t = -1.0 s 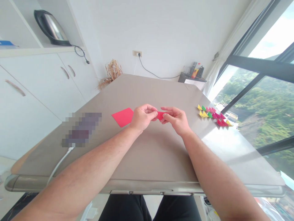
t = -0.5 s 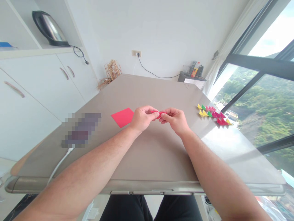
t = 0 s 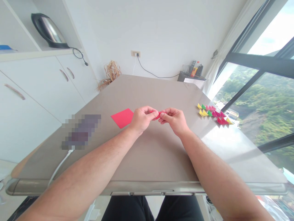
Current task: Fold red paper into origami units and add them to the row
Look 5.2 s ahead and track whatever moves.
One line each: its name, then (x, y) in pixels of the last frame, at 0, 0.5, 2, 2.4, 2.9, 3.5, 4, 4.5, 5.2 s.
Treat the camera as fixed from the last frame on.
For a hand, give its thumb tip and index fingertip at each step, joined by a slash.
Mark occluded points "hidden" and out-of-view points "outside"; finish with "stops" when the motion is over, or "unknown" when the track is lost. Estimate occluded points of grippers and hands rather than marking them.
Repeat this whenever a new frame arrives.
right hand: (160, 113)/(161, 115) (160, 114)/(162, 117) (160, 114)/(163, 118) (158, 116)/(158, 119) (160, 116)/(159, 118) (163, 118)/(158, 116) (163, 118)/(159, 116) (165, 117)/(160, 116) (158, 114)/(159, 113)

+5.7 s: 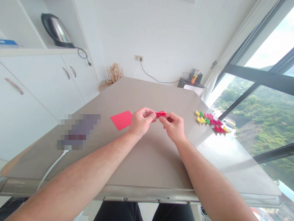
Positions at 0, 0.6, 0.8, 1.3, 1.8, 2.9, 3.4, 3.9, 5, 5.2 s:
small folded red origami paper: (160, 114) (160, 116) (160, 117) (161, 117) (157, 119) (159, 126) (159, 123) (157, 119) (156, 122) (156, 122)
left hand: (158, 113)/(155, 114) (159, 118)/(156, 119) (158, 116)/(157, 118) (159, 116)/(156, 118) (158, 115)/(161, 119) (160, 125)/(158, 128) (160, 120)/(158, 123) (160, 119)/(157, 118) (159, 116)/(157, 114) (159, 116)/(158, 117)
right hand: (160, 117)/(159, 118) (160, 118)/(159, 121) (160, 118)/(159, 120) (161, 121)/(159, 121) (157, 122)/(157, 124) (162, 129)/(163, 131) (160, 120)/(162, 125) (158, 119)/(159, 121) stops

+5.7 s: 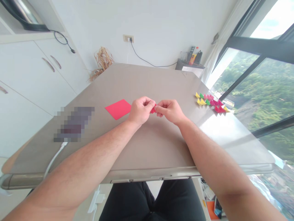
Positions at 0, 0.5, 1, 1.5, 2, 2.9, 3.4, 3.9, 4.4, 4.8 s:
small folded red origami paper: (154, 109) (160, 113) (160, 115) (160, 110) (161, 108) (158, 102) (153, 103) (156, 107) (152, 102) (155, 101)
left hand: (155, 102)/(155, 106) (160, 111)/(157, 112) (159, 115)/(157, 115) (159, 110)/(156, 111) (163, 109)/(158, 110) (156, 103)/(154, 105) (154, 102)/(151, 104) (160, 106)/(155, 104) (160, 106)/(153, 97) (161, 106)/(155, 99)
right hand: (155, 108)/(156, 112) (162, 115)/(164, 117) (163, 117)/(164, 119) (162, 116)/(165, 115) (159, 116)/(163, 114) (155, 110)/(158, 110) (152, 107)/(156, 108) (156, 104)/(159, 104) (155, 104)/(157, 100) (157, 105)/(161, 101)

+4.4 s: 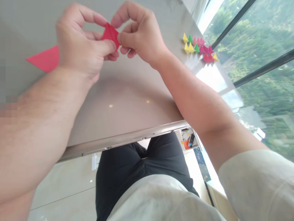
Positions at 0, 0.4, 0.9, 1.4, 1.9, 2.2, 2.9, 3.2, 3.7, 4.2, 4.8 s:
small folded red origami paper: (111, 36) (113, 30) (115, 41) (118, 36) (114, 37) (114, 35) (113, 24) (117, 29) (114, 28) (109, 26) (113, 30)
left hand: (128, 46)/(110, 24) (128, 43)/(113, 26) (125, 45)/(118, 41) (114, 30)/(107, 30) (114, 40)/(108, 38) (108, 26)/(109, 36) (115, 27)/(110, 29) (120, 28)/(114, 30) (113, 29)/(110, 30) (109, 29)/(104, 29) (108, 24)/(105, 32)
right hand: (120, 43)/(120, 30) (121, 42)/(125, 31) (118, 51)/(122, 42) (112, 40)/(112, 38) (118, 43)/(114, 38) (121, 43)/(114, 36) (115, 37)/(117, 30) (120, 38)/(119, 31) (116, 32)/(118, 28) (118, 33)/(120, 30) (122, 36)/(121, 36)

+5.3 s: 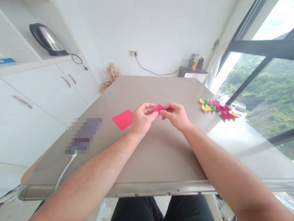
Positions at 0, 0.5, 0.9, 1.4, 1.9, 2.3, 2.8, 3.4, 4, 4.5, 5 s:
small folded red origami paper: (159, 109) (157, 109) (158, 109) (158, 111) (158, 110) (159, 111) (157, 113) (158, 114) (158, 115) (157, 112) (158, 112)

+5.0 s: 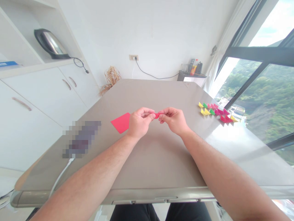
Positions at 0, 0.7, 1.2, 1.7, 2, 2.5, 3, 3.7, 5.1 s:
left hand: (157, 114)/(154, 112) (157, 115)/(155, 116) (157, 116)/(154, 118) (159, 117)/(155, 119) (158, 116)/(156, 118) (155, 112)/(154, 114) (160, 117)/(159, 113) (159, 118)/(157, 113) (156, 113)/(155, 114)

